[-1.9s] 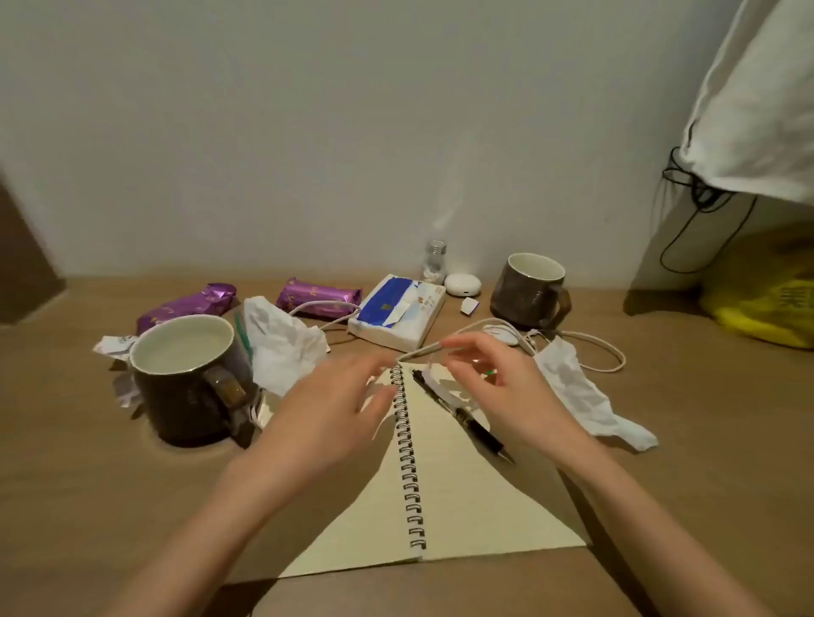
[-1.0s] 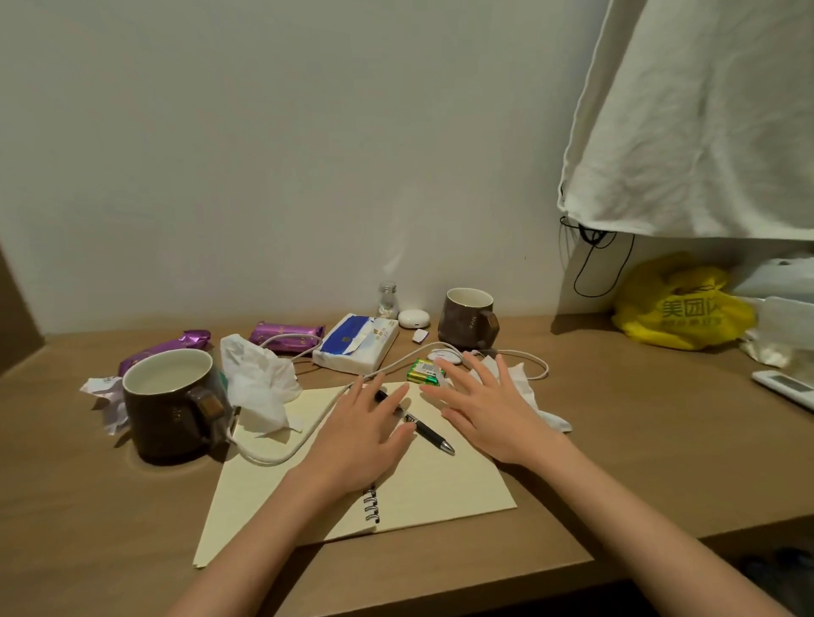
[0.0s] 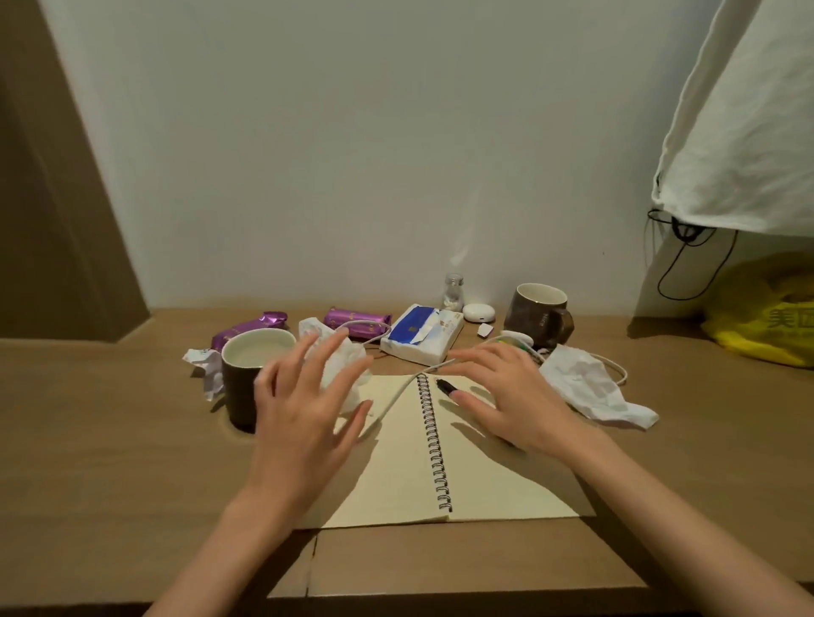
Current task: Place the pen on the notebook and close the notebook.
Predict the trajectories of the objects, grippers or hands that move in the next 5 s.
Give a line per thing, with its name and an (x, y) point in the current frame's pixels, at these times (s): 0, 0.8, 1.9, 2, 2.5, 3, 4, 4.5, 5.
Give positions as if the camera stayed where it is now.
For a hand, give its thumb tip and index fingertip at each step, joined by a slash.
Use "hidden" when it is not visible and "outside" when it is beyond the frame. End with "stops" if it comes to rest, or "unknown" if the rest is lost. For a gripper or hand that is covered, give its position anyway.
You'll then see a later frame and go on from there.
black pen: (450, 391) (450, 391) (450, 391) (450, 391) (450, 391) (450, 391) (450, 391) (450, 391) (475, 395)
dark brown mug: (257, 375) (253, 363) (232, 347) stops
crumpled white tissue: (336, 359) (330, 356) (332, 330) stops
long white tissue: (593, 387) (593, 387) (593, 387) (593, 387) (583, 465) (588, 385) (605, 389) stops
left hand: (365, 401)/(364, 357) (295, 391)/(254, 358) (315, 352)/(301, 307) (355, 366)/(350, 322) (464, 438)/(457, 402) (438, 448)/(443, 411) (424, 446)/(427, 409) (423, 447)/(422, 410) (415, 413)/(411, 386)
right hand: (453, 391)/(438, 370) (351, 400)/(355, 397) (400, 346)/(391, 339) (434, 353)/(428, 341) (545, 458)/(552, 422) (546, 391)/(524, 371) (530, 393)/(524, 377) (443, 403)/(455, 389) (461, 375)/(460, 386)

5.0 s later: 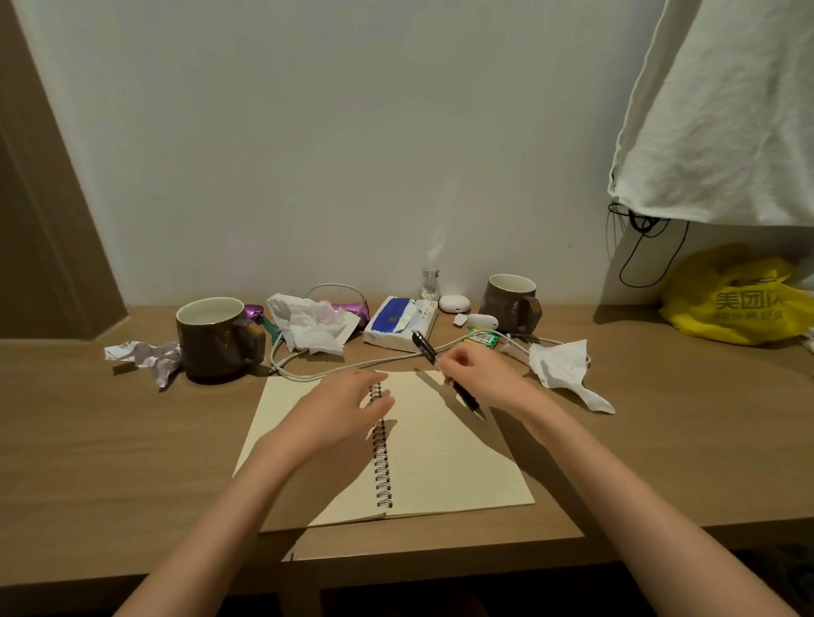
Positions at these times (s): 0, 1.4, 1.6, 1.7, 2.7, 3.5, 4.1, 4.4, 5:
black pen: (448, 374) (410, 382) (411, 387) (408, 392) (405, 406) stops
spiral notebook with tan cover: (380, 445) (380, 445) (380, 445) (380, 445) (380, 445) (380, 445) (380, 445) (399, 484) (410, 468)
left hand: (393, 394)/(389, 370) (392, 360)/(395, 365) (393, 362)/(396, 367) (391, 362)/(391, 370) (333, 367)/(340, 357) (334, 413)/(339, 385) (325, 584)/(334, 466) (289, 521)/(289, 426) (323, 395)/(316, 333)
right hand: (436, 358)/(436, 369) (399, 367)/(406, 357) (401, 374)/(407, 366) (398, 379)/(405, 366) (418, 372)/(420, 355) (444, 396)/(440, 366) (398, 427)/(384, 397) (412, 410)/(397, 383) (479, 406)/(478, 375)

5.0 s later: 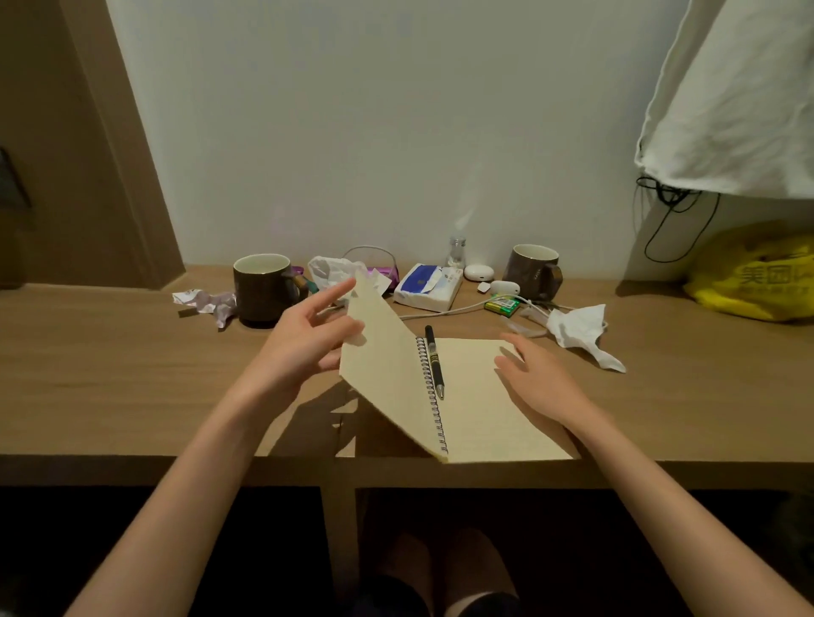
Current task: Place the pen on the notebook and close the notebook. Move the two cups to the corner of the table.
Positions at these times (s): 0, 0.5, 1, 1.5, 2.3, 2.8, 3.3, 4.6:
spiral notebook with tan cover: (435, 392) (477, 395) (441, 387) (446, 386) (478, 348) (648, 297) (675, 358) (655, 310)
left hand: (364, 324)/(358, 275) (547, 327)/(538, 316) (527, 377)/(516, 363) (444, 362)/(425, 323) (467, 294)/(444, 247) (594, 254)/(574, 225) (607, 345)/(606, 319) (594, 339)/(592, 324)
right hand: (498, 354)/(498, 329) (543, 342)/(530, 328) (541, 350)/(531, 330) (483, 356)/(501, 320) (509, 324)/(519, 289) (720, 274)/(732, 251) (728, 330)/(728, 321) (625, 322)/(628, 303)

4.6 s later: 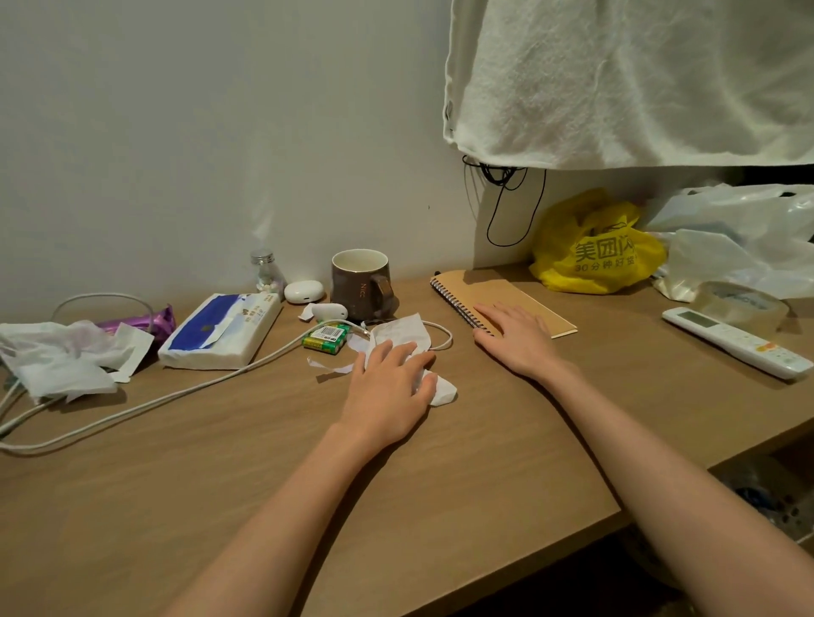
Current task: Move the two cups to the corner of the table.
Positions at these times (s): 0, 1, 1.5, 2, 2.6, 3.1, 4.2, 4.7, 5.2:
dark brown mug: (362, 284) (362, 284) (357, 285) (337, 248) (159, 246) (85, 308) outside outside outside
left hand: (434, 369)/(433, 344) (275, 350)/(270, 312) (236, 366)/(229, 331) (203, 348)/(198, 303) outside outside outside outside outside
right hand: (473, 329)/(475, 302) (389, 292)/(392, 272) (373, 279)/(365, 297) (356, 241)/(352, 254) (207, 236)/(195, 262) (138, 295)/(124, 324) outside outside outside

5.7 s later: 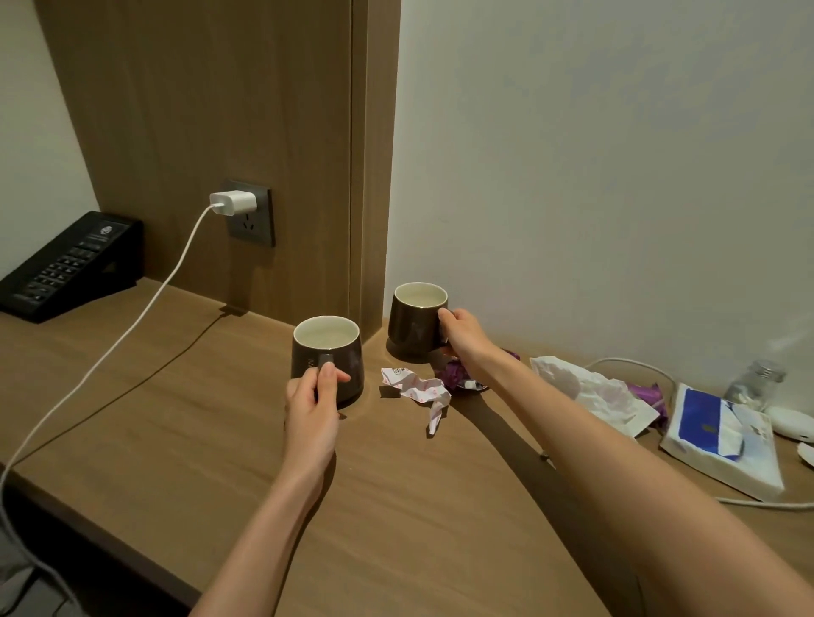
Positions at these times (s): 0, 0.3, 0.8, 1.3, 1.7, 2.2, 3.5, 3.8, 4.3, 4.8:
crumpled pale wrapping paper: (421, 392) (421, 392) (421, 392) (413, 393) (481, 420) hidden hidden (506, 409) stops
shiny purple snack packet: (463, 374) (463, 374) (463, 374) (463, 374) (525, 364) (520, 370) stops
left hand: (327, 362)/(349, 377) (328, 364)/(346, 372) (333, 366)/(340, 364) (335, 371)/(335, 370) (337, 374)/(332, 375) (336, 358)/(338, 369) (338, 361)/(337, 369) (341, 362)/(339, 368) (292, 359)/(317, 368) (308, 375)/(298, 352)
right hand: (441, 309)/(432, 320) (434, 311)/(426, 321) (434, 310)/(429, 325) (396, 373)/(397, 362) (456, 385)/(458, 406) (383, 367)/(383, 339) (440, 311)/(440, 297) (444, 307)/(445, 296) (396, 325)/(400, 322) (349, 369)/(352, 359)

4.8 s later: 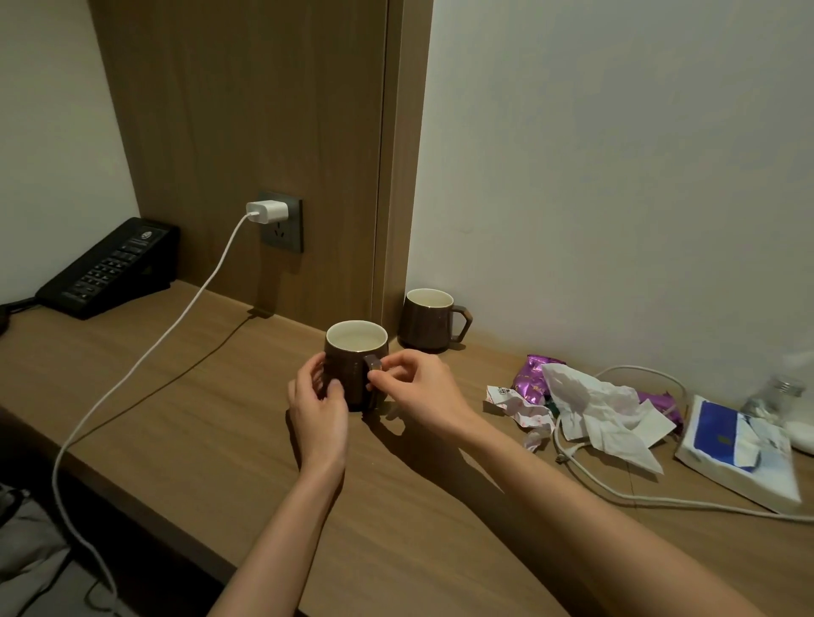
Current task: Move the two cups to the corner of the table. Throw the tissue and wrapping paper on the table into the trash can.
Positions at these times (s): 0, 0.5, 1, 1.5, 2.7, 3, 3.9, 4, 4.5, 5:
dark brown mug: (356, 364) (394, 355) (401, 345) stops
crumpled white tissue: (600, 415) (600, 415) (600, 415) (600, 415) (600, 415) (589, 407) (708, 383) (716, 398) outside outside
crumpled pale wrapping paper: (524, 413) (524, 413) (524, 413) (524, 413) (524, 413) (526, 413) (502, 389) (499, 388) outside outside
left hand: (333, 375)/(324, 353) (388, 375)/(365, 340) (398, 364)/(374, 331) (402, 360)/(369, 323) (450, 342)/(451, 318) (561, 400)/(545, 363) (547, 401)/(524, 367) (554, 405)/(524, 364) outside outside
right hand: (372, 370)/(375, 361) (432, 351)/(425, 344) (442, 338)/(431, 335) (474, 316)/(466, 304) (592, 368)/(579, 340) (593, 431)/(586, 383) (704, 376)/(701, 359) (708, 391)/(705, 370) outside outside

